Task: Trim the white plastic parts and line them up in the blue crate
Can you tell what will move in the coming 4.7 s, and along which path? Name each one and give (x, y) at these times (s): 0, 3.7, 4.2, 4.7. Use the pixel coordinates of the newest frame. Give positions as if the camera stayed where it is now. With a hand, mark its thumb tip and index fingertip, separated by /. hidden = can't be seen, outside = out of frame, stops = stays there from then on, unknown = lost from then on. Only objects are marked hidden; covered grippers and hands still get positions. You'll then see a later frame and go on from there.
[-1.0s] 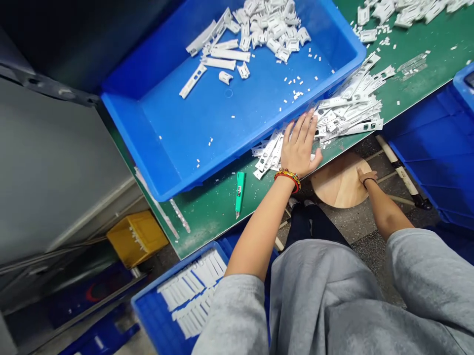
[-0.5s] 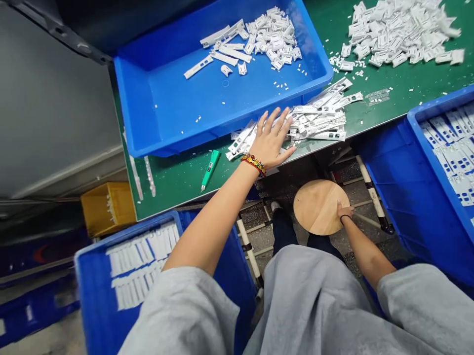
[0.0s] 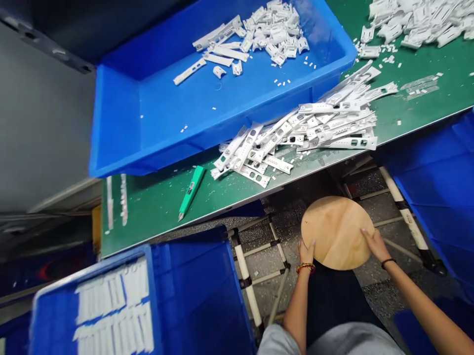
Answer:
round wooden stool: (337, 233) (269, 216) stops
folded brown cardboard: hidden (355, 174) (345, 165) (359, 165)
left hand: (314, 234)/(308, 233) (315, 170)/(317, 167) (325, 184)/(321, 179) (353, 197)/(353, 190)
right hand: (363, 222)/(363, 224) (354, 201)/(359, 202) (352, 199)/(355, 199) (350, 199)/(354, 198)

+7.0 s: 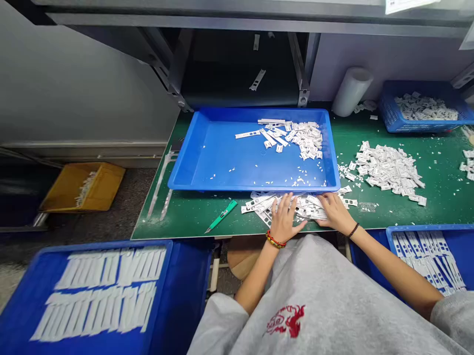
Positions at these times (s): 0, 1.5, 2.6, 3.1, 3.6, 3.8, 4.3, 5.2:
large bunch of white plastic strips: hidden (328, 211) (382, 200) (384, 194) (353, 172) (356, 171) (333, 193) (384, 199)
left hand: (305, 219)/(295, 197) (311, 215)/(308, 202) (327, 218)/(328, 201) (325, 215)/(325, 207) (321, 213)/(329, 208) (322, 214)/(329, 209) (320, 212)/(326, 211) (333, 217)/(333, 217)
right hand: (318, 217)/(316, 197) (329, 214)/(326, 209) (374, 191)/(377, 195) (372, 190)/(371, 194) (350, 174)/(354, 176) (349, 175)/(352, 177) (340, 192)/(337, 192) (369, 194)/(372, 197)

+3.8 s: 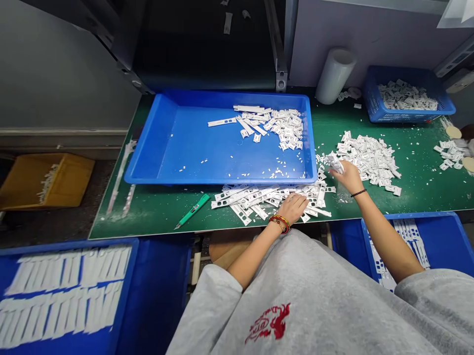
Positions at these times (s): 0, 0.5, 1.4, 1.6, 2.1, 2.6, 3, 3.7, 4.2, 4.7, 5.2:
large bunch of white plastic strips: (335, 164) (312, 186) (360, 191) (355, 189) (319, 195) (318, 189) (318, 186) (364, 188) (347, 159) (326, 157) (327, 180)
small bunch of white plastic strips: hidden (309, 212) (300, 220) (302, 217) (296, 214) (300, 199) (301, 194) (307, 188) (302, 189) (290, 197) (284, 199)
left hand: (301, 207)/(308, 203) (298, 206)/(305, 205) (307, 211)/(308, 211) (306, 212)/(309, 213) (299, 208)/(304, 205) (305, 202)/(305, 192) (307, 198)/(302, 193) (303, 198)/(302, 191) (304, 199)/(300, 195) (300, 208)/(296, 206) (298, 210)/(292, 208)
right hand: (328, 168)/(332, 170) (319, 185)/(316, 185) (346, 187)/(349, 190) (345, 188)/(346, 188) (326, 192)/(318, 191) (324, 177)/(316, 180) (320, 174)/(316, 177) (353, 186)/(355, 185) (336, 167)/(343, 166) (325, 167)/(330, 162) (335, 172)/(325, 175)

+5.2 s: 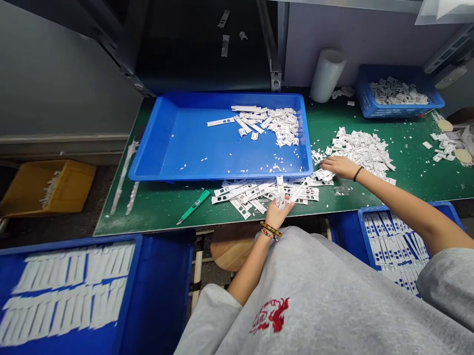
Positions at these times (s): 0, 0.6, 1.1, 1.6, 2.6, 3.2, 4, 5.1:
large bunch of white plastic strips: (324, 175) (322, 177) (330, 169) (308, 201) (306, 182) (314, 186) (321, 182) (327, 180)
small bunch of white plastic strips: (281, 192) (281, 192) (283, 192) (283, 192) (285, 192) (285, 192) (283, 200) (287, 207)
right hand: (331, 166)/(321, 169) (321, 169)/(317, 173) (330, 167)/(327, 168) (309, 197)/(306, 195) (310, 184)/(308, 176) (322, 194)/(319, 183) (328, 188)/(323, 177) (334, 188)/(331, 176)

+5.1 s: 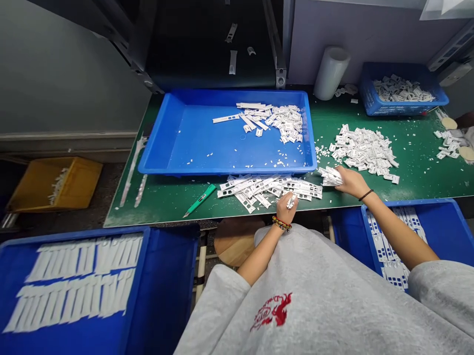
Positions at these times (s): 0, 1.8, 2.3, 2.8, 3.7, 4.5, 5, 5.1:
large bunch of white plastic strips: (330, 177) (342, 173) (341, 166) (336, 174) (336, 176) (335, 174) (368, 196) (384, 207)
left hand: (298, 197)/(294, 206) (352, 183)/(341, 170) (350, 177)/(344, 169) (343, 173)/(339, 168) (345, 174)/(340, 169) (344, 172)/(339, 168) (383, 199)/(372, 188) (400, 214)/(386, 199)
right hand: (337, 184)/(334, 172) (341, 179)/(343, 172) (331, 181)/(346, 170) (353, 192)/(357, 185) (382, 196)/(379, 201) (370, 197)/(377, 195) outside/(460, 270) outside

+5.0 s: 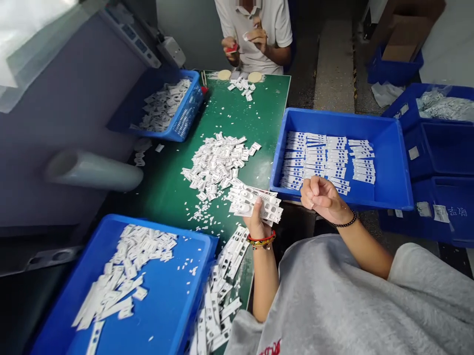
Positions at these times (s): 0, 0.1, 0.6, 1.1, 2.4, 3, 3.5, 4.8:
large bunch of white plastic strips: (255, 203) (268, 195) (331, 168) (346, 172) stops
white plastic strip: hidden hidden hidden hidden (373, 168) (360, 179) (364, 175) (369, 179)
left hand: (259, 195)/(251, 189) (276, 189)/(265, 183) (338, 162)/(325, 159) (356, 170)/(348, 167) (356, 172)/(346, 168) (352, 172)/(343, 168) (353, 173)/(343, 167) (356, 175)/(348, 170)
right hand: (313, 200)/(318, 196) (339, 193)/(342, 191) (379, 176)/(386, 183) (358, 162)/(346, 166) (369, 164)/(359, 170) (357, 183)/(357, 180) (361, 178)/(356, 178) (357, 161)/(352, 166)

